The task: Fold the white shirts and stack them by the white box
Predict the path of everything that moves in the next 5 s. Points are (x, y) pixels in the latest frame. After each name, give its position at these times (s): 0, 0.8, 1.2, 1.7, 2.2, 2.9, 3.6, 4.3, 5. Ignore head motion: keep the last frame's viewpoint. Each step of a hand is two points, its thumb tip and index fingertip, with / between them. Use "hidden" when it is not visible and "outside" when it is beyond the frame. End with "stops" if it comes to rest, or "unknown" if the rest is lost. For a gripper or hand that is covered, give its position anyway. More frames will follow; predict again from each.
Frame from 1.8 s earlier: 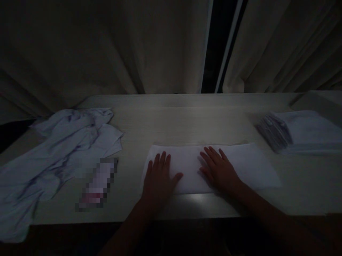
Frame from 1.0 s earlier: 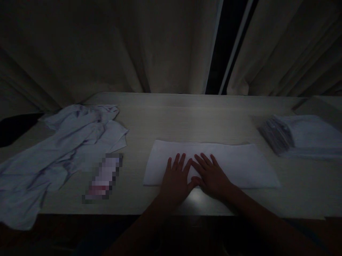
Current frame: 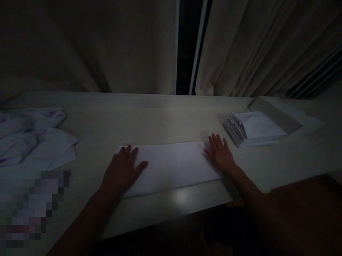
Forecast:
folded white shirt: (172, 167) (173, 167) (174, 176) (176, 174) (174, 174) (174, 176) (175, 175) (174, 173) (176, 170)
left hand: (146, 164)/(138, 150) (142, 161)/(133, 149) (140, 171)/(130, 158) (135, 173)/(131, 158) (140, 171)/(131, 156) (136, 170)/(130, 157) (135, 169)/(131, 156) (145, 177)/(136, 166) (137, 171)/(127, 160)
right hand: (205, 152)/(208, 139) (211, 157)/(213, 145) (213, 163)/(214, 151) (124, 201)/(133, 170) (214, 157)/(217, 144) (165, 179)/(170, 158) (213, 171)/(216, 155) (215, 166)/(219, 154) (211, 156)/(216, 145)

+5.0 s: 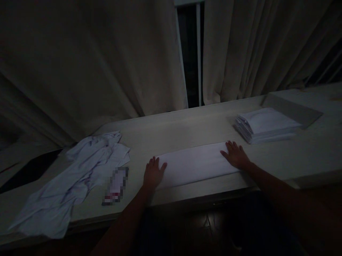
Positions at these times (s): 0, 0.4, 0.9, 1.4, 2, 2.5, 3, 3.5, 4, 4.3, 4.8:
folded white shirt: (194, 164) (194, 165) (194, 164) (195, 172) (195, 176) (197, 174) (193, 174) stops
left hand: (166, 165)/(160, 159) (155, 169)/(153, 162) (168, 190)/(163, 172) (165, 202)/(163, 177) (169, 191)/(164, 179) (172, 178)/(169, 167) unknown
right hand: (223, 152)/(227, 143) (223, 152)/(227, 143) (223, 151)/(227, 142) (238, 189)/(234, 165) (234, 182)/(231, 165) (181, 182)/(181, 167) (213, 158)/(211, 149) (167, 177)/(169, 161) (204, 179)/(205, 161) (228, 166)/(232, 153) (222, 157)/(227, 147)

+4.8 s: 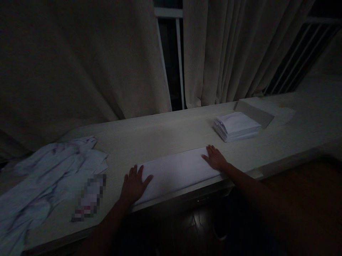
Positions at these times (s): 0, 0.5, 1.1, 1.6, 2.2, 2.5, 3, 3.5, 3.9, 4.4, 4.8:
folded white shirt: (176, 174) (174, 172) (178, 188) (176, 172) stops
left hand: (151, 177)/(142, 166) (139, 201)/(137, 180) (118, 220)/(129, 205) (126, 171)/(125, 175) (128, 190)/(130, 182) (130, 194)/(128, 184) (131, 186)/(128, 181) (155, 172)/(150, 162) (151, 176)/(143, 166) stops
right hand: (202, 156)/(206, 147) (217, 174)/(212, 157) (236, 182)/(229, 176) (218, 145)/(218, 148) (221, 161)/(218, 157) (222, 165)/(222, 157) (220, 159)/(221, 154) (162, 170)/(164, 159) (201, 157)/(207, 149) (201, 155)/(207, 145) (204, 151)/(209, 145)

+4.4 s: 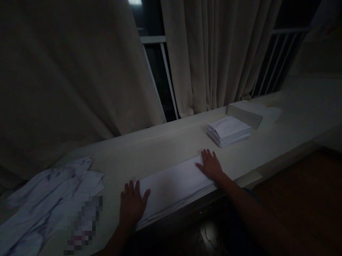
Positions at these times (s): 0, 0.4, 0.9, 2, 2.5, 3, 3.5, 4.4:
folded white shirt: (174, 186) (175, 186) (176, 184) (173, 185) (168, 186) (160, 187) (160, 191) (163, 192)
left hand: (148, 192)/(138, 183) (147, 193)/(139, 184) (183, 184)/(178, 171) (180, 169)/(179, 164) (187, 183)/(185, 172) (132, 187)/(144, 190) (145, 192)/(147, 189) (147, 201)/(144, 191)
right hand: (197, 164)/(203, 153) (200, 160)/(205, 153) (210, 159)/(216, 161) (187, 148)/(184, 144) unknown

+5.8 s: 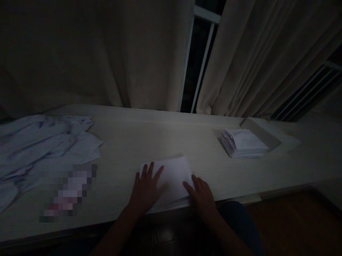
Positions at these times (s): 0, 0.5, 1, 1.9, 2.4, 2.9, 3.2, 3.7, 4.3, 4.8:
right hand: (193, 192)/(184, 182) (194, 170)/(191, 162) (177, 153)/(183, 161) (199, 194)/(202, 180) (200, 194)/(196, 191) (194, 178)/(196, 181) (195, 180)/(196, 180) (199, 189)/(195, 184) (195, 211)/(193, 192) (197, 211)/(192, 193)

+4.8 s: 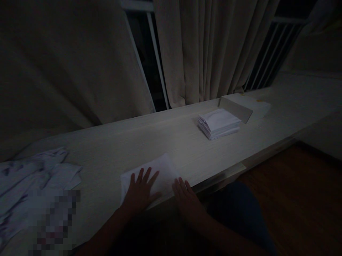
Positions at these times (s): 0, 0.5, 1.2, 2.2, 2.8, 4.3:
folded white shirt: (151, 182) (151, 185) (158, 180) (156, 182) (158, 180) (157, 188)
left hand: (159, 192)/(158, 173) (146, 194)/(143, 175) unknown
right hand: (180, 200)/(172, 186) (174, 197)/(170, 187) (161, 171)/(168, 158) (149, 189)/(155, 170) (161, 166)/(170, 155) (162, 175)/(170, 160)

